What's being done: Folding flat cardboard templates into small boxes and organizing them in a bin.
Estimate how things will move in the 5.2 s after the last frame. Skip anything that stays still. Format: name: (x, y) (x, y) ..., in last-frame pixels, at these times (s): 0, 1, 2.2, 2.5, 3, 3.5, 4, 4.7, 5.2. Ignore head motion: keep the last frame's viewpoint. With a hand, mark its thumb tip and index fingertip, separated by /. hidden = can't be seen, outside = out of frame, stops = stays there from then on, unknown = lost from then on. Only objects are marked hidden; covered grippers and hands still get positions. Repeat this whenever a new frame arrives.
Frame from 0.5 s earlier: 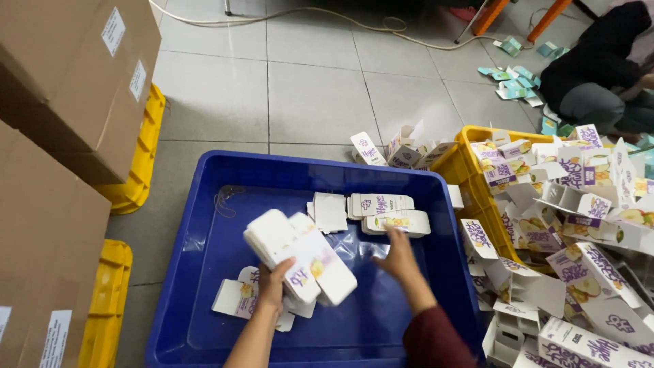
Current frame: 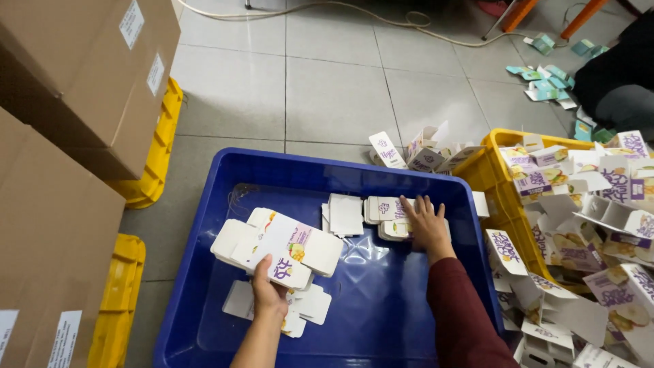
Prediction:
banded stack of flat white and purple carton templates: (277, 248) (259, 246) (418, 230) stops
stack of flat fruit-print carton templates: (399, 217) (302, 314) (295, 306) (295, 308) (308, 300) (319, 318) outside outside outside
left hand: (266, 260)/(272, 252) (249, 271)/(251, 240) (325, 275)/(313, 252) (298, 343)/(313, 274) (309, 326)/(286, 268) (297, 325)/(307, 286) outside/(328, 362) outside outside
right hand: (418, 246)/(402, 195) (315, 355)/(310, 276) (438, 246)/(446, 262) (405, 303)/(435, 274) (385, 348)/(384, 331) (363, 328)/(346, 283) outside outside outside

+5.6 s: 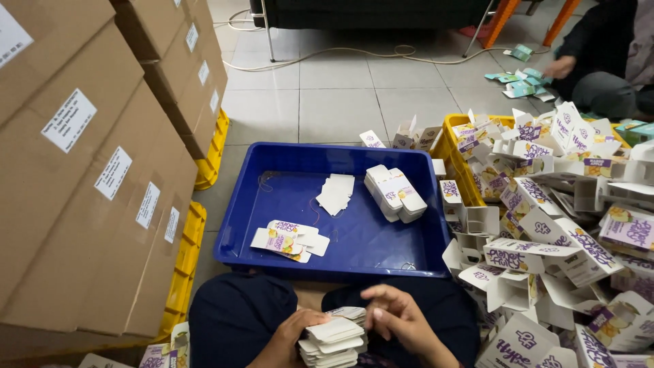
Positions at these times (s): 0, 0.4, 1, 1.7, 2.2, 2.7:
stack of flat fruit-print carton templates: (333, 338) (337, 343) (298, 290) (271, 219) (293, 240) (290, 241)
thin rubber band: (357, 309) (355, 319) (352, 330) hidden hidden hidden
left hand: (321, 350)/(326, 321) (325, 345)/(330, 326) (292, 319)/(287, 288) (268, 222)/(253, 219) (284, 236)/(245, 226) (275, 251)/(249, 239)
right hand: (376, 314)/(363, 295) (371, 319)/(358, 287) (360, 306)/(355, 290) (405, 248)/(402, 231) (395, 259)/(396, 247) (370, 254)/(372, 239)

